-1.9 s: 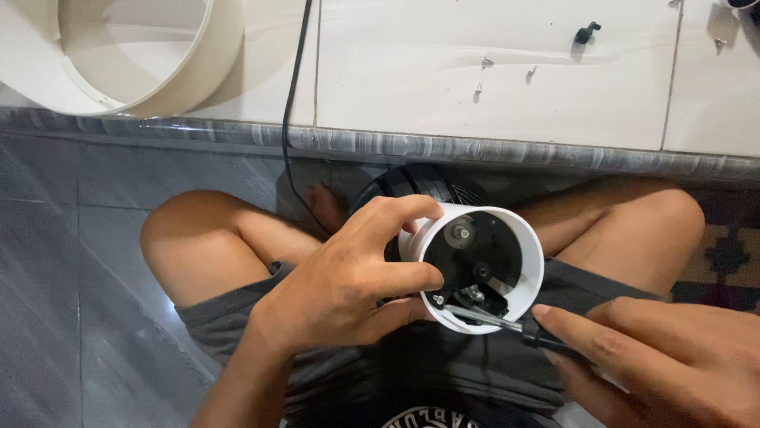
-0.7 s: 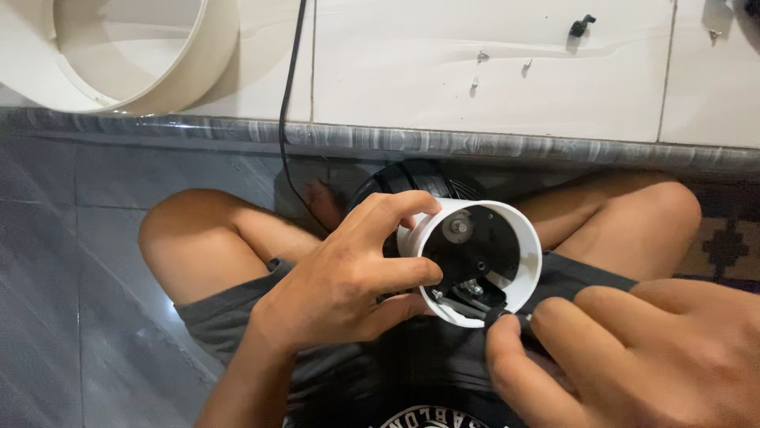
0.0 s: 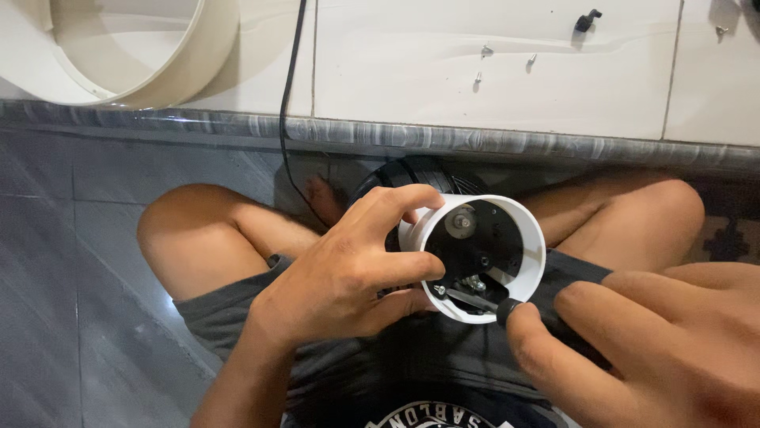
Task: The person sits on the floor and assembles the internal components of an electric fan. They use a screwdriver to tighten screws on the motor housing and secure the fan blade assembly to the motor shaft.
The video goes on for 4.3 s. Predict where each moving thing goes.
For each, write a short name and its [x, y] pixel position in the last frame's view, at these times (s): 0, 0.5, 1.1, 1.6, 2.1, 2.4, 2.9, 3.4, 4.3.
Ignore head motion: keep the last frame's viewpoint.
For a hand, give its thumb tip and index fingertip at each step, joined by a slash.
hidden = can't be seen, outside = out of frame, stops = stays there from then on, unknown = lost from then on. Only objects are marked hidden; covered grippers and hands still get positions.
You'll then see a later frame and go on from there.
black-handled screwdriver: [511, 314] [501, 312] [478, 312] [471, 311] [464, 317] [468, 311] [467, 313] [477, 311] [478, 308]
right hand: [562, 373]/[524, 323] [552, 376]/[519, 323] [525, 351]/[542, 332] [499, 357]/[542, 323] [492, 357]/[500, 324] [503, 353]/[514, 319] [512, 363]/[551, 342] [520, 366]/[555, 322] [514, 365]/[568, 326]

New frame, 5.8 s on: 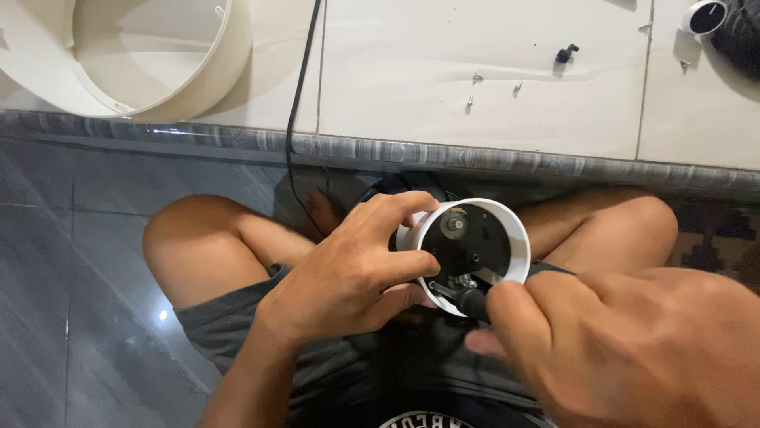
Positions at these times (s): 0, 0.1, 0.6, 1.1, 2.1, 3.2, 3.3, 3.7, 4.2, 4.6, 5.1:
black-handled screwdriver: [475, 304] [475, 300] [465, 308] [467, 307] [625, 119] [580, 198] [576, 215] [583, 267] [583, 275] [572, 279] [575, 283]
white fan motor housing with black grille: [467, 254] [468, 255] [467, 254] [466, 256] [479, 263] stops
small silver screw: [469, 102] [469, 102] [469, 102] [469, 102] [469, 102] hidden hidden [485, 233] [485, 262] [467, 267] [482, 268]
left hand: [431, 308]/[433, 275] [429, 308]/[434, 275] [433, 309]/[432, 275] [428, 309]/[431, 274] [428, 215]/[434, 185] [461, 135]/[465, 126] [457, 169]/[467, 155] [470, 242]/[479, 218] [467, 267]/[475, 252] [455, 276]/[449, 264] [475, 275]/[469, 260]
right hand: [507, 353]/[563, 327] [515, 353]/[557, 322] [504, 363]/[548, 342] [515, 339]/[516, 312] [650, 128]/[650, 124] [594, 200]/[583, 190] [606, 230]/[599, 216] [616, 279]/[620, 257] [616, 307]/[639, 258] [598, 305]/[616, 255] [608, 309]/[621, 259]

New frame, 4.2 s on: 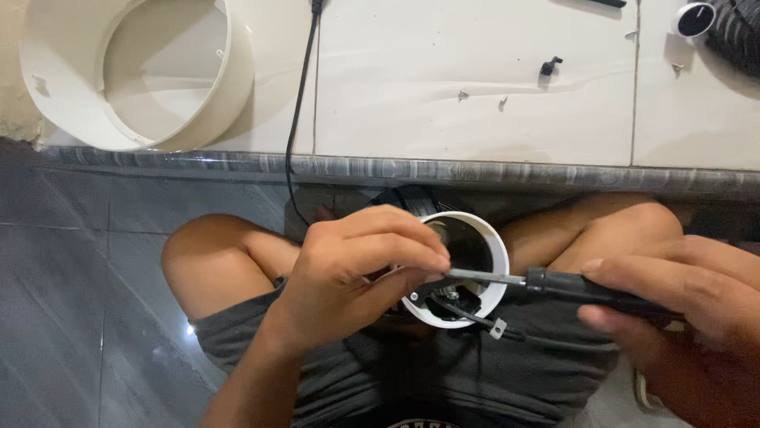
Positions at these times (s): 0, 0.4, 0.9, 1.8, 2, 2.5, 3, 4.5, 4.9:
black-handled screwdriver: [560, 287] [556, 291] [561, 295] [524, 284] [523, 285] [526, 289] [545, 283] [543, 293] [540, 293]
small silver screw: [445, 272] [434, 278] [443, 278] hidden hidden hidden [487, 275] stops
left hand: [437, 278]/[440, 263] [429, 286]/[420, 275] [446, 285]/[435, 270] [488, 273]/[503, 229] [486, 279]/[502, 234] [475, 277]/[497, 228] [440, 292]/[431, 236] [446, 286]/[444, 259] [447, 285]/[442, 256]
right hand: [594, 318]/[613, 269] [582, 317]/[599, 266] [593, 321]/[605, 271] [555, 329]/[544, 282] [553, 330]/[549, 285] [575, 320]/[573, 292] [560, 314]/[581, 278] [560, 341]/[612, 317] [562, 350]/[581, 310]

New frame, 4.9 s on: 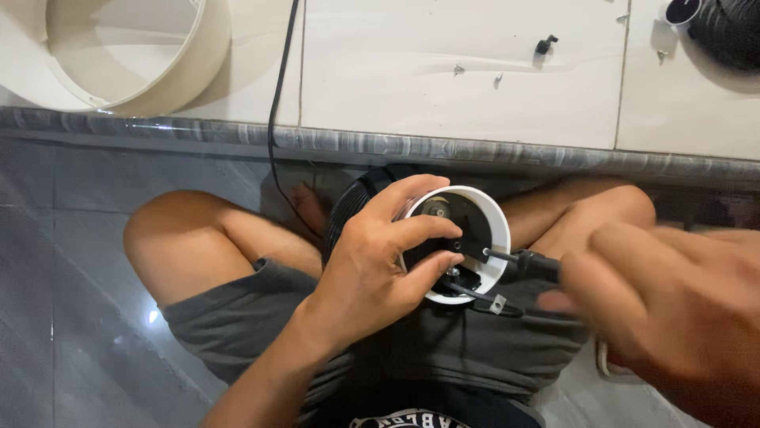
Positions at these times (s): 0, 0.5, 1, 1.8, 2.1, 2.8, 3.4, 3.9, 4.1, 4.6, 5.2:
black-handled screwdriver: [544, 267] [541, 268] [538, 265] [530, 263] [537, 263] [535, 261] [527, 257] [539, 257] [558, 275] [578, 106] [561, 142]
small silver screw: [458, 69] [458, 69] [458, 69] [458, 69] [458, 69] [458, 69] [458, 69] [458, 69] [458, 69] [458, 69] [467, 111]
left hand: [456, 262]/[452, 231] [458, 262]/[454, 232] [458, 263]/[454, 233] [456, 261]/[451, 230] [456, 261]/[452, 230] [458, 260]/[456, 235] [459, 260]/[457, 235] [460, 256]/[460, 232] [465, 265]/[461, 233] [470, 79]/[478, 54] [461, 70]/[468, 56]
right hand: [567, 324]/[585, 283] [570, 324]/[600, 283] [606, 324]/[600, 286] [562, 319]/[574, 277] [586, 313]/[586, 280] [583, 299]/[588, 274] [584, 304]/[548, 253] [546, 290]/[595, 272] [566, 288]/[608, 275] [607, 99]/[593, 122] [587, 146]/[568, 150]

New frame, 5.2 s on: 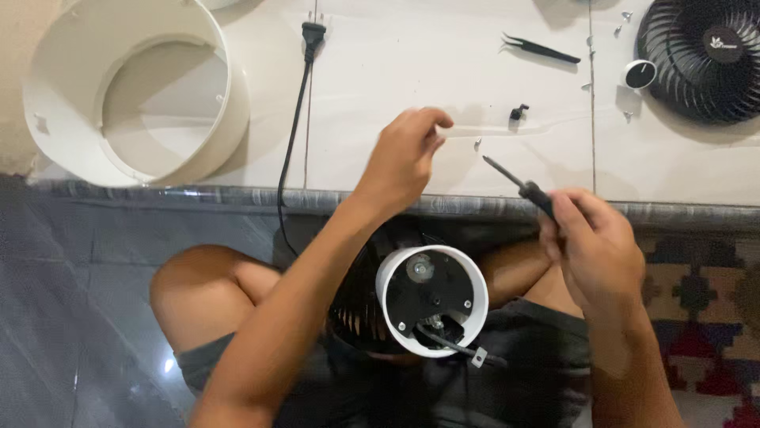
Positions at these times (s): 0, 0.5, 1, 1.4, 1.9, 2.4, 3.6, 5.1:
black-handled screwdriver: [537, 196] [529, 271] [530, 284] [559, 298] [556, 284] [500, 286] [497, 287] [512, 279]
small silver screw: [435, 181] [435, 229] [443, 245] [453, 275] [459, 264] hidden hidden [453, 259]
left hand: [438, 139]/[444, 127] [423, 228]/[431, 218] [429, 252]/[438, 237] [439, 282]/[447, 262] [458, 267]/[466, 254] [455, 270]/[461, 230] [443, 289]/[444, 239] [431, 276]/[439, 233]
right hand: [560, 200]/[544, 203] [558, 278]/[539, 263] [549, 296]/[542, 275] [586, 316]/[597, 288] [576, 317]/[580, 270] [527, 331]/[524, 285] [523, 327]/[521, 289] [531, 317]/[530, 270]

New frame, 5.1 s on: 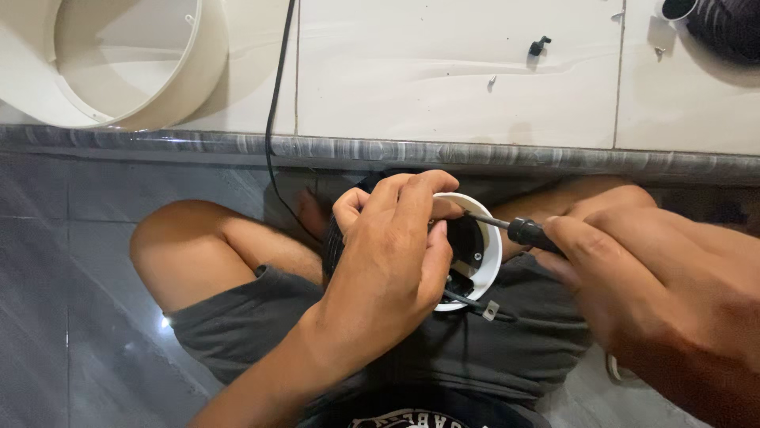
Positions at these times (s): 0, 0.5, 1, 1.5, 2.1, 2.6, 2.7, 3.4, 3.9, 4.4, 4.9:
black-handled screwdriver: [532, 234] [522, 212] [516, 211] [522, 202] [521, 206] [522, 195] [520, 194] [523, 199] [520, 198] stops
left hand: [441, 232]/[452, 181] [439, 240]/[452, 181] [440, 240]/[448, 181] [433, 239]/[437, 197] [485, 237]/[487, 188] [497, 226]/[500, 180] [502, 221]/[505, 184] [456, 321]/[432, 182] [454, 316]/[433, 186] stops
right hand: [552, 275]/[554, 224] [547, 270]/[547, 205] [547, 268]/[562, 217] [532, 247]/[561, 179] [524, 242]/[587, 214] [558, 245]/[628, 212] [524, 232]/[543, 177] [558, 241]/[609, 221] [544, 242]/[604, 211] [545, 236]/[594, 211] [526, 237]/[572, 210]

